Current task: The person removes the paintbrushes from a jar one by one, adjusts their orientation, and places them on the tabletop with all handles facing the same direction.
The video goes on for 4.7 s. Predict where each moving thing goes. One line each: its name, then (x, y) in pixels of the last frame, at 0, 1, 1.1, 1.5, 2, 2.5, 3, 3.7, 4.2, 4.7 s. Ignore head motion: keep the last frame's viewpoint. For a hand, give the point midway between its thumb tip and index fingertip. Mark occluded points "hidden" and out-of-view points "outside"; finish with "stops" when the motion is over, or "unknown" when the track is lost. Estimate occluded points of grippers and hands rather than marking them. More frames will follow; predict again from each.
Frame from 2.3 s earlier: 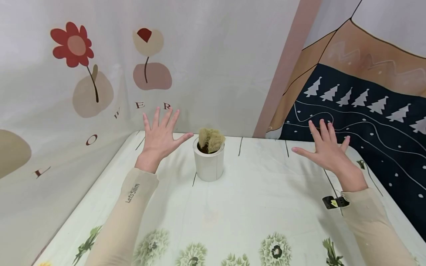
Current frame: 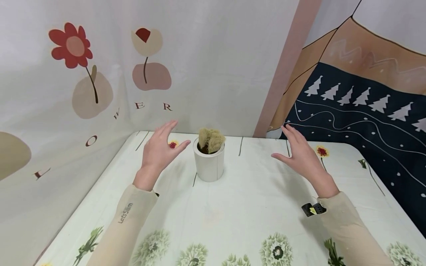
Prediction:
left hand: (177, 131) (182, 138) (183, 140) (186, 142) (189, 144) stops
right hand: (273, 141) (258, 146) (255, 146) (248, 147) (238, 144) (224, 143) (215, 143) (211, 146) (206, 147) (207, 138)

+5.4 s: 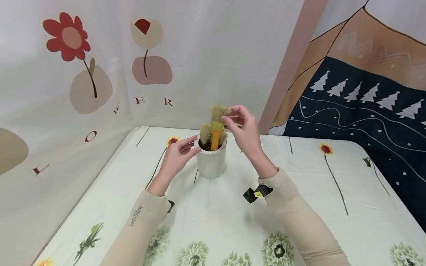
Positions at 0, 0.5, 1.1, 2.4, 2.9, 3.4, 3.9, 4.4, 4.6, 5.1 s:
orange-handled paintbrush: (218, 127) (224, 119) (235, 116) (253, 119) (255, 117) (254, 125) (246, 141) (244, 148) (245, 148) (248, 148)
right hand: (218, 115) (229, 101) (241, 97) (251, 108) (251, 114) (249, 122) (244, 133) (243, 142) (242, 143) (246, 142)

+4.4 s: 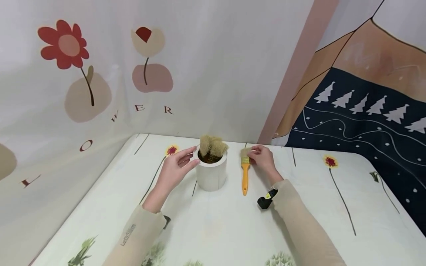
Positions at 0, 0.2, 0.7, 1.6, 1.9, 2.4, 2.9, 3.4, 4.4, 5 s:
right hand: (244, 152) (244, 152) (247, 151) (244, 147) (242, 147) (239, 146) (233, 147) (225, 147) (212, 149) (225, 136)

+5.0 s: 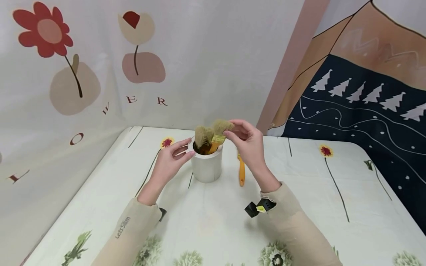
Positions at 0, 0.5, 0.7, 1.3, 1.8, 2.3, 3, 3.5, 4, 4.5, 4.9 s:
orange-handled paintbrush: (218, 139) (232, 131) (240, 129) (253, 132) (260, 133) (260, 135) (258, 141) (259, 147) (259, 151) (259, 156) (258, 159)
right hand: (220, 128) (244, 119) (254, 115) (266, 113) (270, 113) (268, 115) (264, 122) (262, 127) (261, 132) (259, 138) (258, 142)

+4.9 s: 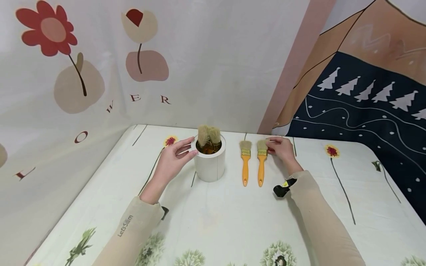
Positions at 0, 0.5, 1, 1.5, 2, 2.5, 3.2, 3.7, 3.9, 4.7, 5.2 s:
right hand: (261, 141) (264, 137) (259, 135) (252, 133) (243, 133) (234, 134) (218, 135) (204, 135) (196, 134) (196, 135) (206, 124)

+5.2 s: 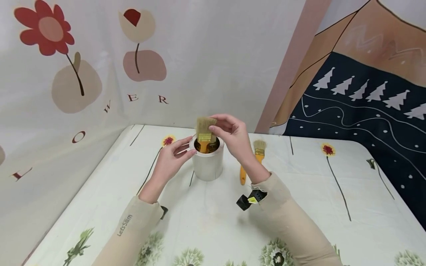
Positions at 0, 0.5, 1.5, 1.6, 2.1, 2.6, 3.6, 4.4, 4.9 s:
orange-handled paintbrush: (205, 136) (222, 125) (254, 125) (255, 128) (264, 134) (275, 144) (274, 161) stops
right hand: (204, 123) (227, 108) (262, 105) (263, 107) (270, 114) (278, 123) (277, 142) (277, 140) (272, 137)

